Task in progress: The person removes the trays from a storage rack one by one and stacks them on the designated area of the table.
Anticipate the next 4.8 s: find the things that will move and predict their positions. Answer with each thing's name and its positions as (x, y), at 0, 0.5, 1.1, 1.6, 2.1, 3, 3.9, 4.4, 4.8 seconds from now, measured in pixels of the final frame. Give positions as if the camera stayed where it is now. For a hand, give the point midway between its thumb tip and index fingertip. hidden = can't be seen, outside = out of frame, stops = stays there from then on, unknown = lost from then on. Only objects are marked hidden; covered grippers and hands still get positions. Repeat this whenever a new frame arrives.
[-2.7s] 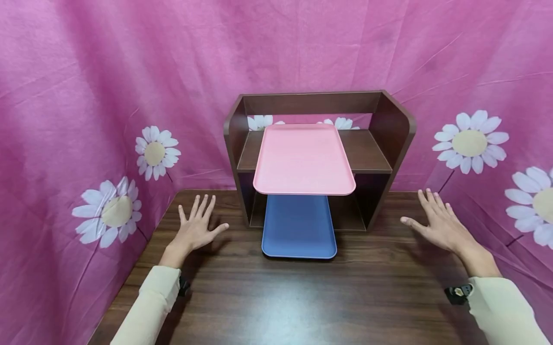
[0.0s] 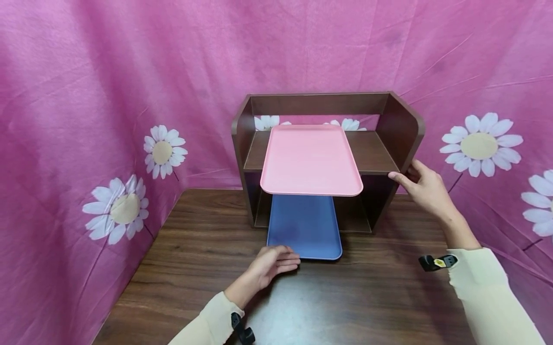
left hand: (297, 255) (303, 263) (296, 253) (291, 247) (290, 247) (286, 238) (276, 233) (266, 232) (261, 229)

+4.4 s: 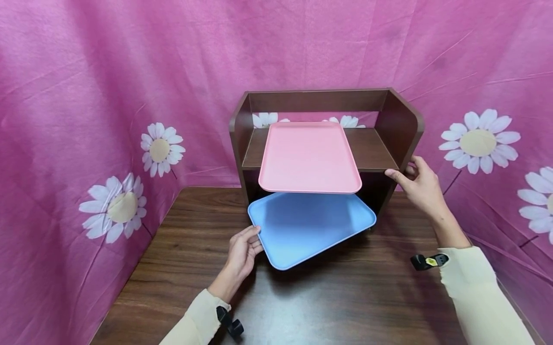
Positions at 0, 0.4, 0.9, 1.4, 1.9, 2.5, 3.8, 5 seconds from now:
blue tray: (311, 220) (311, 224) (311, 229) (313, 239) (314, 250) (317, 261) (317, 268) (316, 271)
left hand: (265, 231) (259, 227) (256, 227) (258, 233) (259, 240) (265, 249) (271, 255) (268, 260)

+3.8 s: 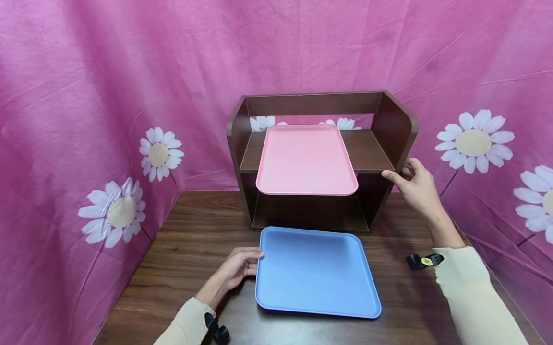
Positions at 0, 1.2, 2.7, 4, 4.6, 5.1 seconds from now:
left hand: (270, 257) (267, 262) (274, 241) (298, 202) (305, 190) (302, 185)

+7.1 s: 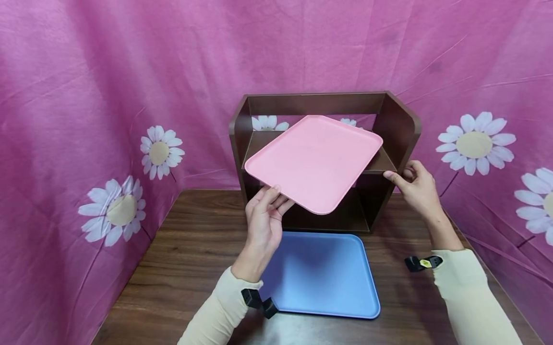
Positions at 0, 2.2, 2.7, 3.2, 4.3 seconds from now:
pink tray: (314, 160) (333, 182) (328, 195) (324, 209) (320, 240)
left hand: (284, 185) (258, 189) (253, 195) (250, 204) (255, 230)
right hand: (400, 172) (415, 173) (409, 173) (406, 172) (400, 172)

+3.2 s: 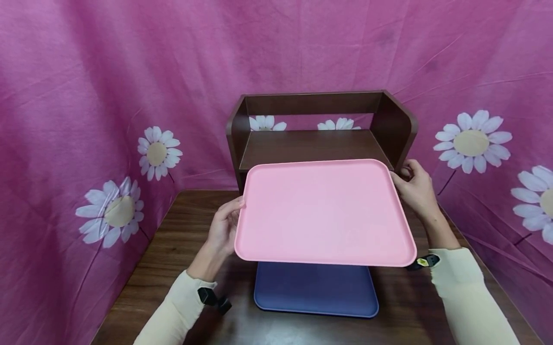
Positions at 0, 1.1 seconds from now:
pink tray: (322, 209) (319, 239)
left hand: (248, 204) (254, 230)

